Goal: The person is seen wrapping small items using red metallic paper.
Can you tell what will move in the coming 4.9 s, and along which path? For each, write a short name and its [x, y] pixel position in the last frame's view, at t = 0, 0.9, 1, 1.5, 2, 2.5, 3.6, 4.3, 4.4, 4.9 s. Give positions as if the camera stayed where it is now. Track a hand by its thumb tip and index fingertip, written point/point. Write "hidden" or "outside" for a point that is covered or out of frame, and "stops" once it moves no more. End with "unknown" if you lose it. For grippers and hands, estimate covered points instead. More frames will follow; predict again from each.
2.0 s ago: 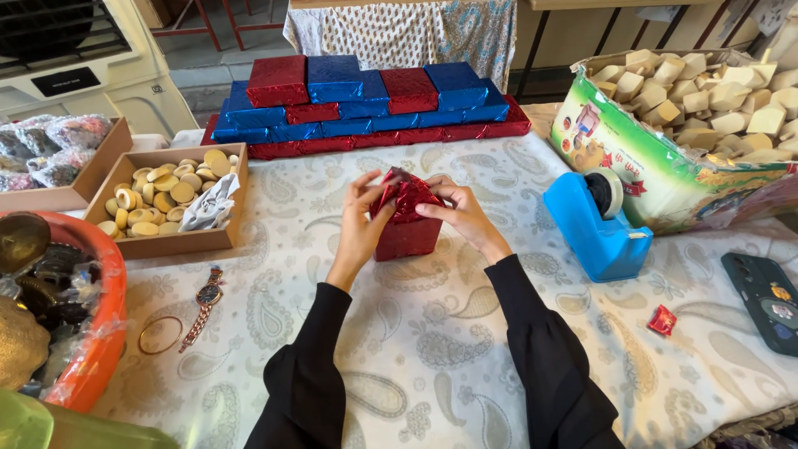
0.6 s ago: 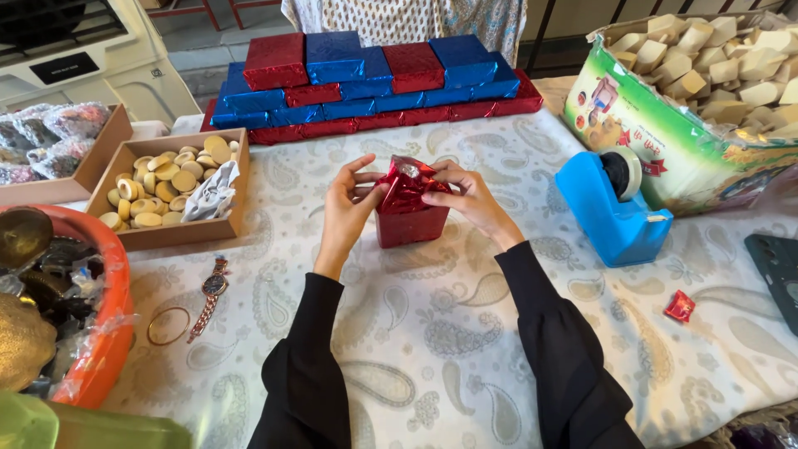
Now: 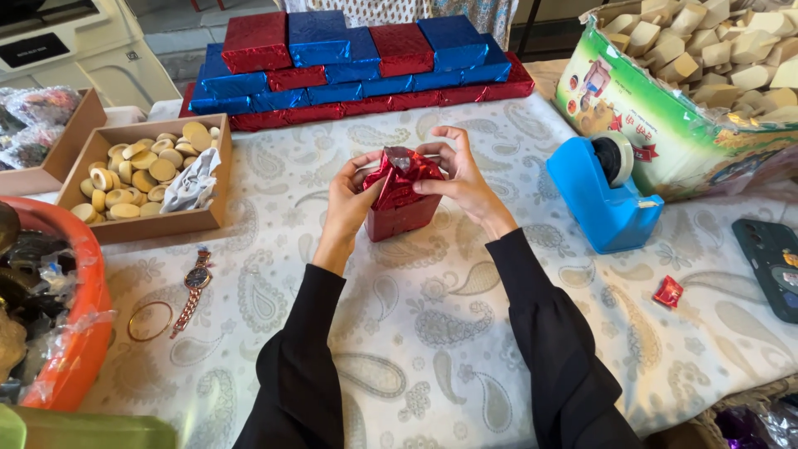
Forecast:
left hand: [384, 176]/[378, 152] [384, 186]/[382, 179] [383, 183]/[382, 175] [370, 181]/[353, 146] [374, 182]/[380, 166] [377, 182]/[386, 169] [388, 187]/[390, 177] [377, 187]/[374, 163] [383, 188]/[378, 166] [383, 187]/[379, 176]
right hand: [415, 190]/[428, 136] [418, 189]/[426, 134] [418, 189]/[426, 134] [419, 191]/[420, 139] [422, 185]/[417, 143] [423, 182]/[414, 163] [428, 186]/[414, 165] [428, 183]/[426, 178] stops

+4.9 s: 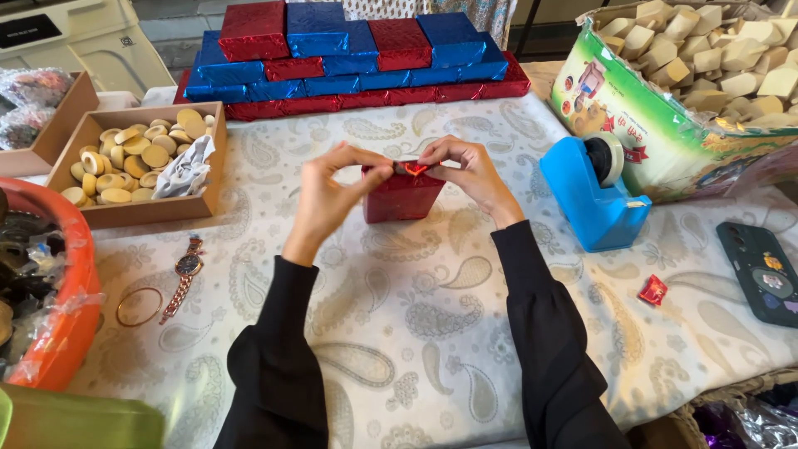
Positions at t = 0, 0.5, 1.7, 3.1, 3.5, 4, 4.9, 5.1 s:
left hand: [386, 175]/[382, 164] [378, 183]/[383, 166] [382, 180]/[385, 163] [401, 174]/[371, 145] [402, 175]/[371, 147] [401, 176]/[363, 150] stops
right hand: [429, 174]/[425, 168] [425, 169]/[419, 159] [417, 165]/[410, 159] [424, 173]/[416, 161] [428, 175]/[417, 163] [414, 167]/[406, 159] [422, 173]/[423, 166] [422, 179]/[427, 175]

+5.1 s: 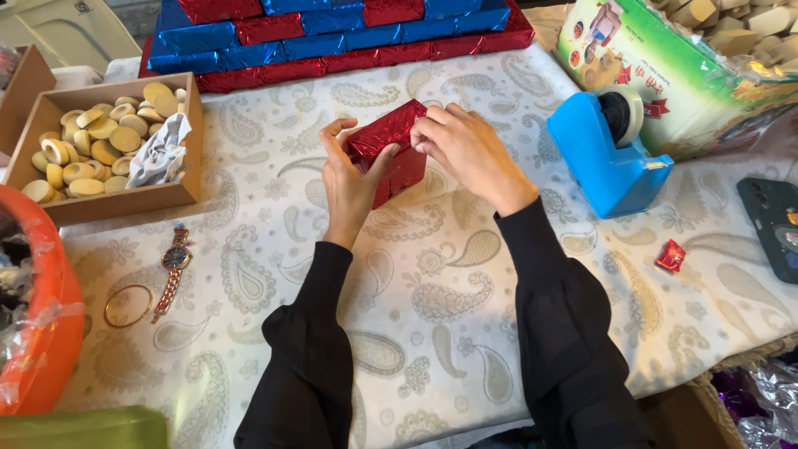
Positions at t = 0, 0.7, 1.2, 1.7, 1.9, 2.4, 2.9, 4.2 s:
right hand: [418, 148]/[423, 143] [456, 154]/[462, 149] [494, 188]/[509, 172] [529, 159]/[527, 152] [542, 143]/[537, 130] [639, 62]/[646, 70] [632, 140]/[650, 143] [654, 142]/[652, 138]

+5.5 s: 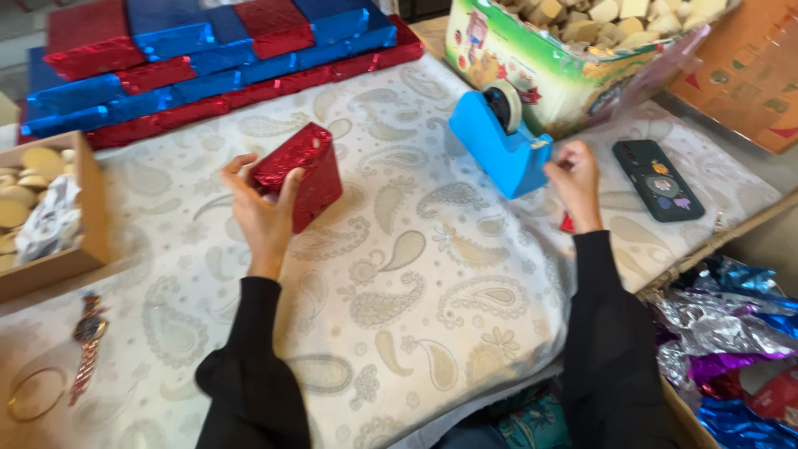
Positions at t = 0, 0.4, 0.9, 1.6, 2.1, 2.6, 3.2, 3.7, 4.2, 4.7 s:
red foil-wrapped box: [303, 176] [300, 173] [299, 173] [301, 172] [300, 172] [299, 169] [268, 139] [277, 131] [307, 65] outside
left hand: [298, 170]/[252, 157] [299, 166]/[252, 153] [300, 165]/[254, 153] [300, 167]/[255, 153] [298, 166]/[254, 154] [298, 166]/[251, 152] [302, 188]/[327, 149] [285, 199]/[317, 173] [320, 217]/[305, 187] [329, 212]/[312, 181]
right hand: [554, 159]/[566, 153] [372, 151]/[380, 138] [318, 162]/[328, 155] [310, 159]/[332, 161] [316, 169]/[334, 169] [327, 156]/[332, 163] [343, 132]/[337, 146] [344, 144]/[339, 150] [350, 81]/[354, 89] outside/[299, 12]

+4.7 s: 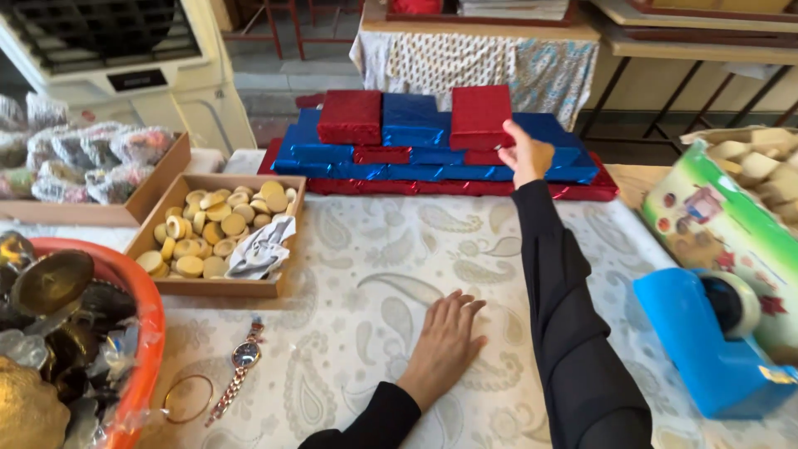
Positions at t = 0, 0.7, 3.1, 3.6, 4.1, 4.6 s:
white cloth: [261, 249] [261, 249] [261, 249] [261, 249] [279, 222] [459, 298]
left hand: [482, 338]/[479, 302] [487, 337]/[478, 296] outside outside [279, 237]/[258, 235] [450, 298]/[456, 293]
right hand: [511, 120]/[513, 136] [501, 109]/[508, 131] [486, 388]/[480, 360] [488, 392]/[480, 362] [490, 395]/[482, 366] [486, 396]/[492, 347]

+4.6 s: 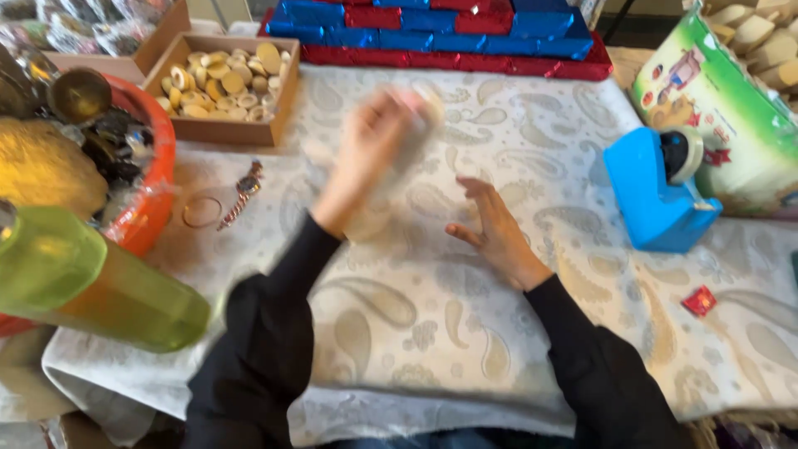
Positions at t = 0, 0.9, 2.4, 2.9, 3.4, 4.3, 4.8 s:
white cloth: [418, 122] [447, 250] [439, 239] [457, 245] [457, 257] stops
left hand: [408, 116]/[414, 114] [366, 170]/[373, 188] [445, 217]/[451, 208] [462, 248]/[462, 237] [482, 257]/[461, 260] [484, 256]/[469, 254] [485, 256]/[470, 255]
right hand: [448, 225]/[457, 189] [535, 237]/[535, 214] [496, 241]/[489, 226] outside outside outside outside

